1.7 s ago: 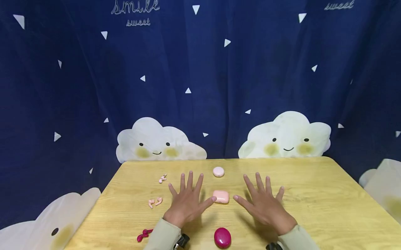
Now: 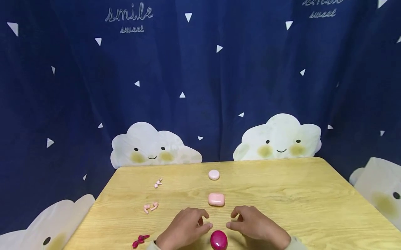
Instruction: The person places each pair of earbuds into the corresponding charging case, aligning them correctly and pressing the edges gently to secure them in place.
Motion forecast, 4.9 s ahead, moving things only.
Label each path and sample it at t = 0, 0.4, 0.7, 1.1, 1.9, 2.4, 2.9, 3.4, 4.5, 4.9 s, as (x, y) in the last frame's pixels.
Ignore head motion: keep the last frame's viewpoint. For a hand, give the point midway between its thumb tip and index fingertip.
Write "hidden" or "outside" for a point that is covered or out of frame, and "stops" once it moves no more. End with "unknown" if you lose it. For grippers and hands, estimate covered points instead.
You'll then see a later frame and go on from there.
magenta earbud charging case: (219, 240) (219, 240) (219, 240) (219, 240) (218, 241) (218, 240) (218, 238) (216, 228) (216, 221) (218, 220)
left hand: (212, 222) (214, 227) (216, 232) (218, 233) (219, 237) (219, 237) (219, 234) (218, 224) (214, 216) (215, 217)
right hand: (231, 222) (230, 231) (226, 236) (225, 237) (223, 239) (223, 239) (223, 235) (222, 223) (222, 219) (223, 216)

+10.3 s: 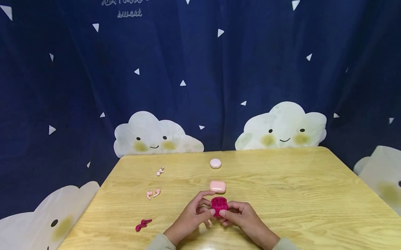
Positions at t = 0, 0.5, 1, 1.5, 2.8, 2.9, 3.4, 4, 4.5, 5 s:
magenta earbud charging case: (219, 207) (219, 207) (219, 207) (219, 206) (219, 207) (219, 207) (219, 207) (219, 206) (220, 204) (219, 198)
magenta earbud: (140, 227) (140, 227) (140, 227) (140, 227) (140, 227) (140, 227) (144, 224) (147, 220) stops
left hand: (216, 202) (193, 198) (168, 199) (159, 206) (147, 226) (147, 226) (147, 226) (151, 221) stops
right hand: (221, 212) (222, 212) (221, 212) (222, 212) (221, 212) (222, 212) (221, 213) (221, 212) (221, 210) (221, 203)

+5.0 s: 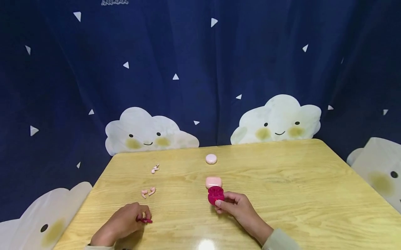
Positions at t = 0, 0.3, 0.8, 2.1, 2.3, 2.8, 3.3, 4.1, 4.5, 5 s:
magenta earbud: (142, 220) (141, 220) (155, 204) (200, 187) (201, 187) (204, 186) (208, 187) (211, 188) stops
left hand: (148, 222) (148, 221) (158, 205) (202, 189) (204, 188) (207, 187) (212, 187) stops

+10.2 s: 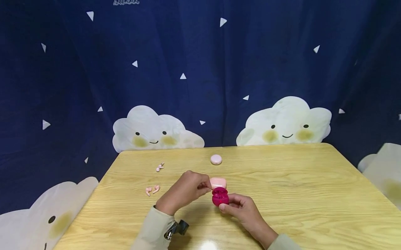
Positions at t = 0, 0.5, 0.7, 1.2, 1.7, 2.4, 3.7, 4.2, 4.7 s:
magenta earbud: (149, 218) (149, 218) (149, 218) (149, 218) (153, 218) (153, 212) (176, 195) (193, 189) (200, 186)
left hand: (213, 190) (180, 197) (171, 202) (159, 211) (155, 218) (155, 216) (181, 199) (195, 193) (201, 190)

